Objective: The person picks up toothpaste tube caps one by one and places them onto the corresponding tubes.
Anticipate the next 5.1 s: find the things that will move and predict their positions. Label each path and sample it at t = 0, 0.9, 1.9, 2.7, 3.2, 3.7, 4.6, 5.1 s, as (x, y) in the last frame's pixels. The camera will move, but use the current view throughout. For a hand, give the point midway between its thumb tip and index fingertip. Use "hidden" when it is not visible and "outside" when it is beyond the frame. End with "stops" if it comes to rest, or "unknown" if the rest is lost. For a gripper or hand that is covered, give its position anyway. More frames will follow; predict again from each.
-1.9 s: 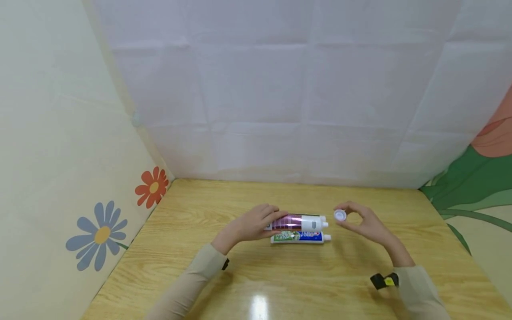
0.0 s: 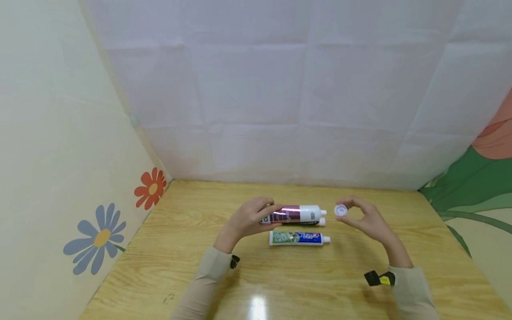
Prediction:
purple and white toothpaste tube: (293, 213) (300, 216) stops
white toothpaste cap: (341, 211) (337, 215) (333, 217) stops
left hand: (273, 217) (280, 218) (281, 219) (285, 218) (286, 219) (284, 218) stops
right hand: (329, 211) (323, 215) (321, 218) (322, 217) (323, 218) (321, 211) (322, 217) (321, 216)

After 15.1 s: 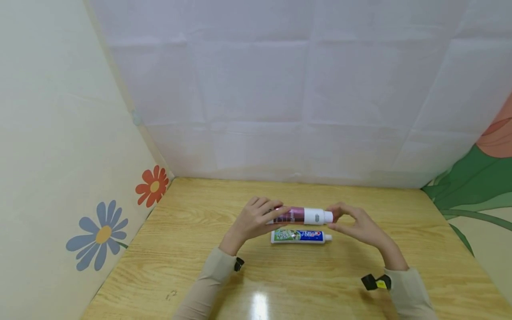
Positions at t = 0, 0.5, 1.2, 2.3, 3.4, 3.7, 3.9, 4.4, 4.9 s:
purple and white toothpaste tube: (297, 216) (297, 216) (296, 216) (296, 217) (298, 218) (298, 218) (299, 221) (301, 231) (301, 238)
white toothpaste cap: (329, 217) (329, 217) (328, 218) (328, 218) (329, 220) (330, 221) (330, 224) (332, 232) (333, 240)
right hand: (319, 220) (319, 219) (318, 220) (319, 222) (317, 222) (317, 225) (318, 227) (321, 236) (321, 243)

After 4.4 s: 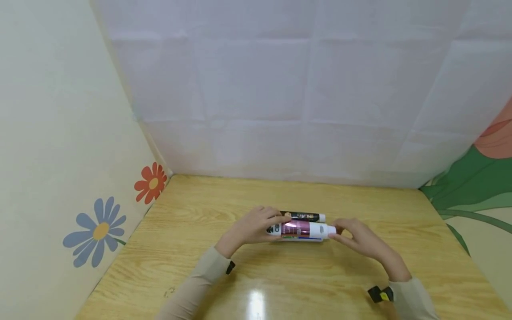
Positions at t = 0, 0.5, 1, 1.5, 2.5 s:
purple and white toothpaste tube: (300, 229) (300, 237) (299, 243) (300, 250) (301, 259)
white toothpaste cap: (331, 231) (332, 238) (331, 245) (331, 252) (332, 261)
left hand: (278, 230) (276, 238) (274, 245) (275, 251) (275, 260)
right hand: (320, 234) (320, 242) (319, 247) (319, 254) (321, 264)

